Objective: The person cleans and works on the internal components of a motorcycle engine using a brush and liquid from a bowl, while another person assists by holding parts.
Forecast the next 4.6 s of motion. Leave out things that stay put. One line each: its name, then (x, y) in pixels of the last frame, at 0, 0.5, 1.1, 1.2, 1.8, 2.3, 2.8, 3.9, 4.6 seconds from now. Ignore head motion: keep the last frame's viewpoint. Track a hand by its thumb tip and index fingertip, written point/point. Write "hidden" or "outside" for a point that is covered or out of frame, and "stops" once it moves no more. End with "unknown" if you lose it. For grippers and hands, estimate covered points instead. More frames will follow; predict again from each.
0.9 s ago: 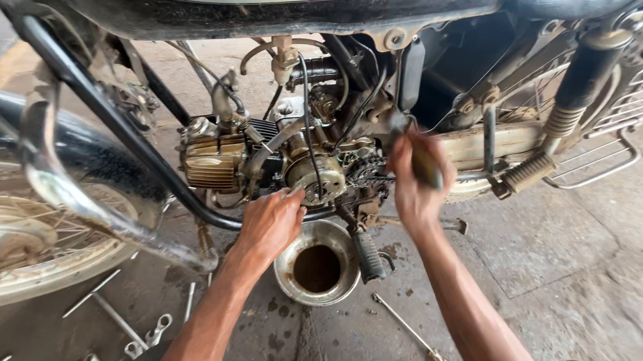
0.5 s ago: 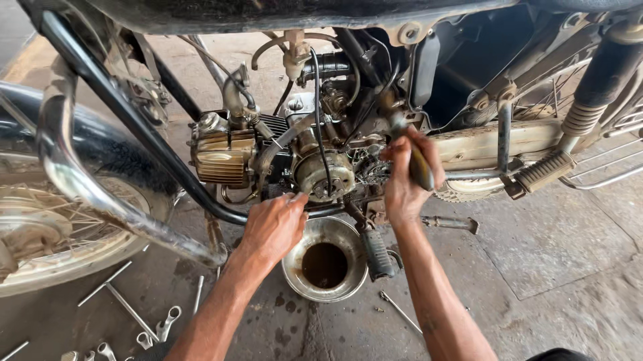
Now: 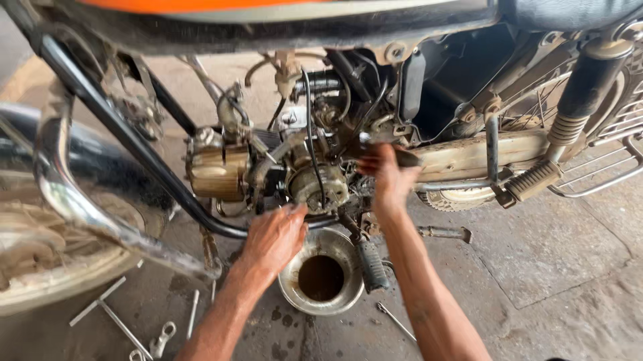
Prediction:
paintbrush with dark handle: (382, 151) (398, 166) (396, 166) (398, 162) (443, 233) (334, 285) (325, 276) (347, 135) (388, 144)
left hand: (303, 227)/(300, 211) (305, 229)/(302, 215) (307, 230)/(305, 215) (307, 230)/(306, 214) (308, 215)/(304, 205) (306, 218)/(302, 204) (305, 215)/(300, 203) (303, 211)/(302, 193) (304, 212)/(300, 195)
right hand: (385, 140)/(385, 140) (396, 164)/(397, 153) (394, 165)/(399, 154) (394, 163)/(397, 153) (453, 229)/(443, 228) (332, 294)/(333, 289) (322, 282)/(325, 272) (343, 140)/(348, 142) (383, 151)/(379, 145)

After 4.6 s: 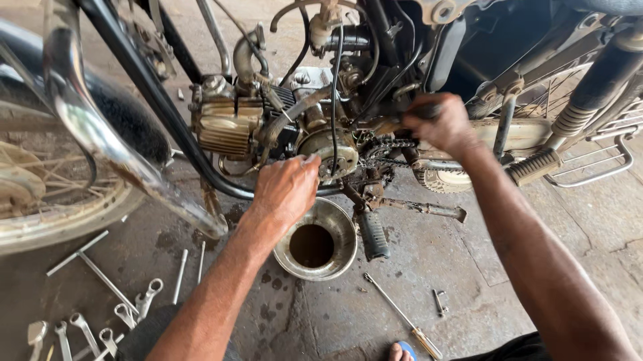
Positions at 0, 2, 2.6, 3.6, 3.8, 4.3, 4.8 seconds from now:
paintbrush with dark handle: (407, 115) (327, 268) (395, 241) (514, 24) (481, 59) (481, 75) (440, 112)
round steel bowl: (314, 240) (310, 253) (329, 258) stops
left hand: (312, 179)/(310, 161) (300, 291)/(287, 292) (298, 224)/(276, 217) (346, 184)/(335, 160) (347, 186)/(338, 160) stops
right hand: (401, 123)/(396, 116) (323, 272)/(323, 262) (408, 243)/(398, 241) (496, 43)/(490, 22) (478, 64)/(472, 42) (462, 85)/(460, 71) (451, 120)/(447, 112)

